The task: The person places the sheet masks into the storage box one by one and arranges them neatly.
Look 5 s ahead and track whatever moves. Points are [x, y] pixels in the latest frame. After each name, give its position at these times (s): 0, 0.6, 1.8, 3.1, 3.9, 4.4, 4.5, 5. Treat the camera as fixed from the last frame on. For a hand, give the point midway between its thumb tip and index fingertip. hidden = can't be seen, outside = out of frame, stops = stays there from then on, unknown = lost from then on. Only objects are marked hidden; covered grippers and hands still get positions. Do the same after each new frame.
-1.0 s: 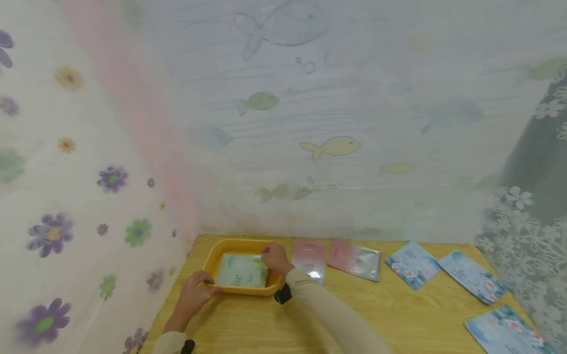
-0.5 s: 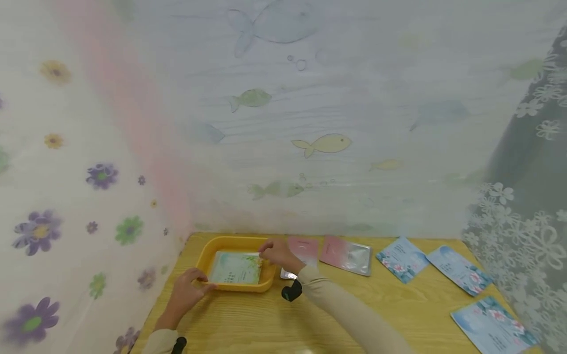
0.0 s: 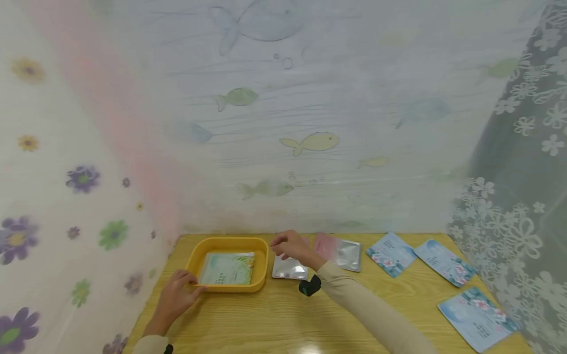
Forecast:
right hand: [268, 247] [293, 245] [307, 266] [303, 272] [301, 271] [305, 269] stops

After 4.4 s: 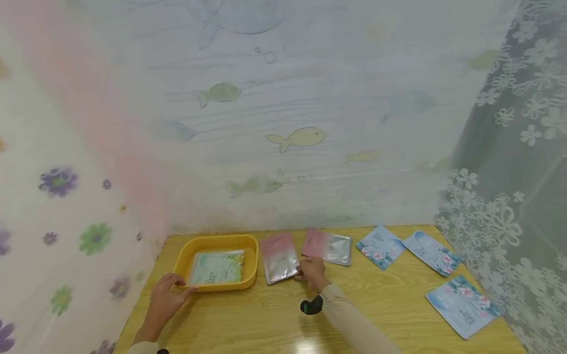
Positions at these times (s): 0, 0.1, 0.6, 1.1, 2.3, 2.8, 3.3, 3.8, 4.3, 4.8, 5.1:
pink and silver sheet mask packet: [280, 259] [280, 258] [283, 260] [286, 260] [292, 254] [290, 248] [283, 241] [271, 241] [260, 240] [253, 241] [246, 243]
right hand: [296, 265] [296, 265] [300, 265] [305, 264] [314, 257] [314, 250] [307, 244] [295, 242] [285, 240] [278, 240] [272, 241]

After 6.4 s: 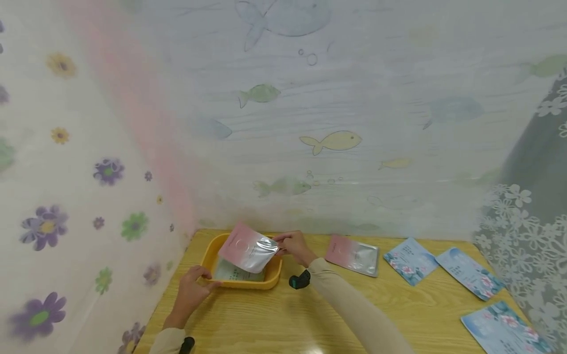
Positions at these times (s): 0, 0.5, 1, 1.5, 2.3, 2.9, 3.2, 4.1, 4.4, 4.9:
pink and silver sheet mask packet: [249, 249] [244, 257] [242, 263] stops
right hand: [273, 242] [265, 242] [263, 245] [263, 248] [260, 248] [279, 243] [292, 242] [327, 243] [338, 244] [354, 241]

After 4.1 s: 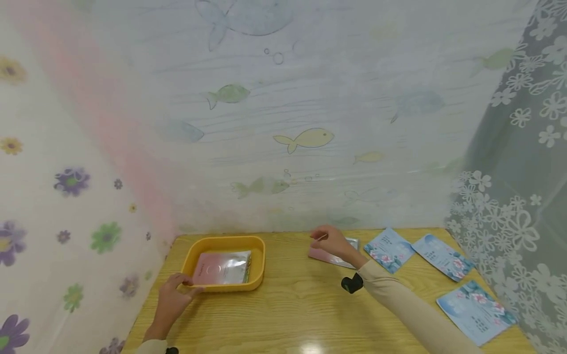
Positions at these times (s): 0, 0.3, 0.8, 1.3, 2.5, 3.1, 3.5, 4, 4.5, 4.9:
pink and silver sheet mask packet: [331, 253] [331, 253] [331, 253] [331, 253] [328, 254] [324, 258] [325, 256] [322, 256] [312, 254] [303, 251]
right hand: [308, 240] [318, 240] [334, 236] [346, 234] [348, 245] [346, 250] [350, 252] [346, 252] [337, 249] [328, 246]

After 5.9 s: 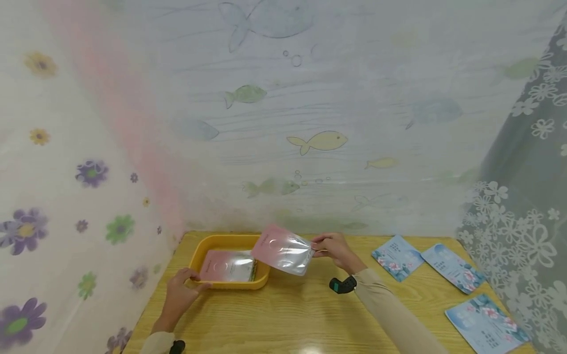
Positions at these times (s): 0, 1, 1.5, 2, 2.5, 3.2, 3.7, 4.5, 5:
pink and silver sheet mask packet: [283, 250] [263, 249] [256, 250] [244, 253] [234, 256] [232, 263] stops
right hand: [308, 244] [288, 241] [280, 241] [269, 242] [259, 242] [251, 246] [248, 252] [253, 246] [268, 243]

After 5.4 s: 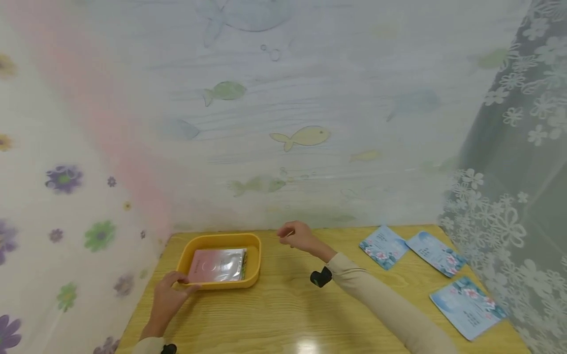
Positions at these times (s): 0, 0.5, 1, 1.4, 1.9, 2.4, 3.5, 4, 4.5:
right hand: [276, 238] [297, 237] [313, 238] [331, 235] [358, 236] [392, 246] [460, 268] [480, 279] [483, 295]

